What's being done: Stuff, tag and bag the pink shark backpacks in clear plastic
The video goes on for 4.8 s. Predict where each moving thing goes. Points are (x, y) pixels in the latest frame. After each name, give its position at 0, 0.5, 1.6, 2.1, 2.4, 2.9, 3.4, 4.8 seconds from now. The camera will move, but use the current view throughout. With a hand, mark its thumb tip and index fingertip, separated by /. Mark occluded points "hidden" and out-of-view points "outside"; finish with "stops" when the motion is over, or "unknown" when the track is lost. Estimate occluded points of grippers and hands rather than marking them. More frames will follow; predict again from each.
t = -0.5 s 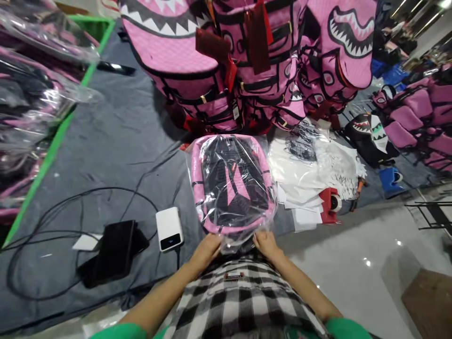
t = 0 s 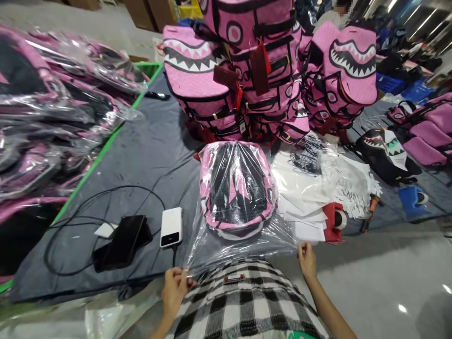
clear plastic bag: (238, 207) (237, 206) (240, 203) (240, 200) stops
left hand: (184, 269)/(181, 275) (177, 272)/(179, 274) (178, 264)/(197, 255) (183, 244)/(191, 248) (192, 228)/(196, 232) (244, 232)/(239, 231) (241, 225)/(236, 229) (248, 229)/(237, 230)
right hand: (300, 244)/(301, 250) (301, 240)/(299, 244) (296, 247)/(295, 243) (298, 222)/(294, 226) (292, 215)/(290, 221) (292, 216)/(290, 223) (290, 214)/(291, 219) (347, 231)/(344, 239)

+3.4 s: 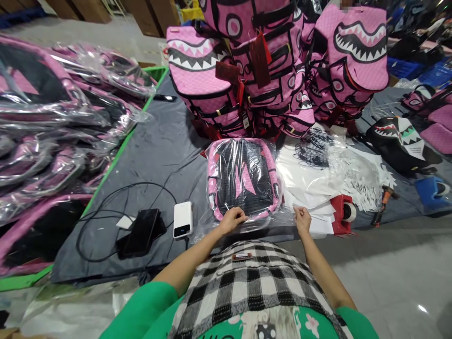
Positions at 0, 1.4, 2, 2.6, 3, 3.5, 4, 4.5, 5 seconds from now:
strip of clear tape: hidden (350, 229) (305, 220) (254, 211) (253, 217) hidden hidden hidden hidden
strip of clear tape: hidden hidden hidden hidden hidden hidden hidden (348, 227) (304, 225)
left hand: (247, 217)/(243, 221) (253, 220)/(243, 222) (254, 219)/(244, 221) (250, 214)/(246, 218) (249, 216)/(246, 219) (225, 217)/(223, 221) (223, 217)/(224, 218) (219, 216)/(221, 215) (225, 218)/(226, 218)
right hand: (295, 206)/(296, 212) (355, 223)/(352, 231) (308, 221)/(307, 230) (259, 215)/(261, 208) (267, 224)/(254, 216) (278, 216)/(275, 206) (355, 224)/(352, 232) (355, 228)/(352, 233) (307, 219)/(308, 228)

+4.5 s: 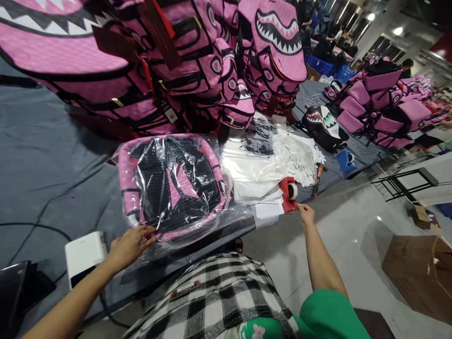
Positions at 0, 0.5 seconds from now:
strip of clear tape: (296, 203) (254, 214)
right hand: (300, 203)/(299, 208) (255, 208)/(258, 216)

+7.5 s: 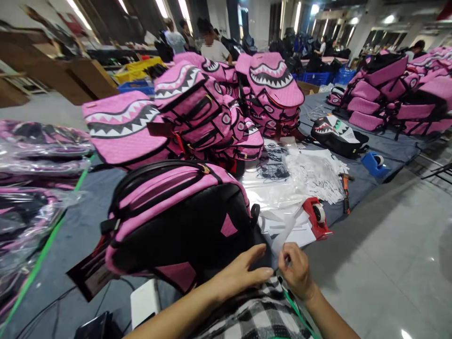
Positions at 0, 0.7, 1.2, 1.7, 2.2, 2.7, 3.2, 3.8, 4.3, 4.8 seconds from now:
pink shark backpack: (182, 226) (182, 226) (182, 226) (182, 226) (182, 226) (182, 226) (182, 226) (178, 204) (179, 235) (195, 249)
white tissue paper sheet: (284, 235) (255, 229) (217, 264) (151, 215) (157, 195) (153, 181) (160, 191) (153, 196) (146, 241) (173, 268)
left hand: (270, 286)/(266, 249) (252, 255)/(256, 255) (195, 273)/(211, 267) (19, 233)/(86, 232) (60, 182)/(109, 195) (34, 184)/(99, 198) (63, 188)/(118, 205) (96, 213)/(95, 190) (83, 305)/(112, 255) unknown
right hand: (284, 251)/(283, 259) (277, 206)/(278, 214) (240, 241)/(249, 238) (192, 146)/(211, 157) (178, 137)/(200, 147) (177, 133)/(200, 146) (180, 143)/(202, 152) (196, 165)/(178, 167) (204, 223)/(182, 204) (200, 260)/(220, 227)

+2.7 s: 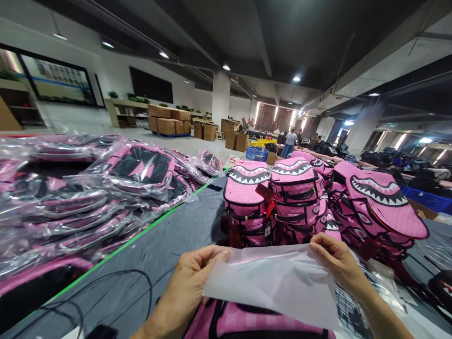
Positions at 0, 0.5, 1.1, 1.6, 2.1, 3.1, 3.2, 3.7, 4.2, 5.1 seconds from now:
pink shark backpack: (260, 315) (260, 315) (265, 310) outside outside outside outside outside outside outside
white tissue paper sheet: (274, 281) (270, 292) (268, 300) outside outside outside outside outside outside hidden
left hand: (235, 251)/(235, 265) (238, 257)/(236, 276) (230, 284)/(243, 264) outside unknown
right hand: (309, 243)/(311, 254) (304, 249)/(309, 260) (309, 284)/(297, 278) outside unknown

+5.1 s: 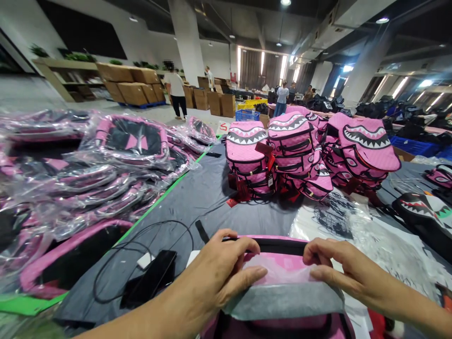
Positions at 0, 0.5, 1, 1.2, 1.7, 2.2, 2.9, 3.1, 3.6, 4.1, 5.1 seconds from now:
pink shark backpack: (275, 292) (250, 273) (270, 277) (275, 287) (275, 280) (273, 278) (283, 277) (275, 281) (277, 269) (274, 277) (274, 308)
white tissue paper sheet: (284, 299) (266, 278) (285, 282) (286, 292) (287, 303) (280, 287) (310, 266) (295, 245) (279, 232) (286, 247) (278, 275)
left hand: (263, 268)/(261, 255) (279, 298)/(255, 278) (281, 305)/(253, 278) (274, 295)/(249, 282) (243, 309)/(251, 317) unknown

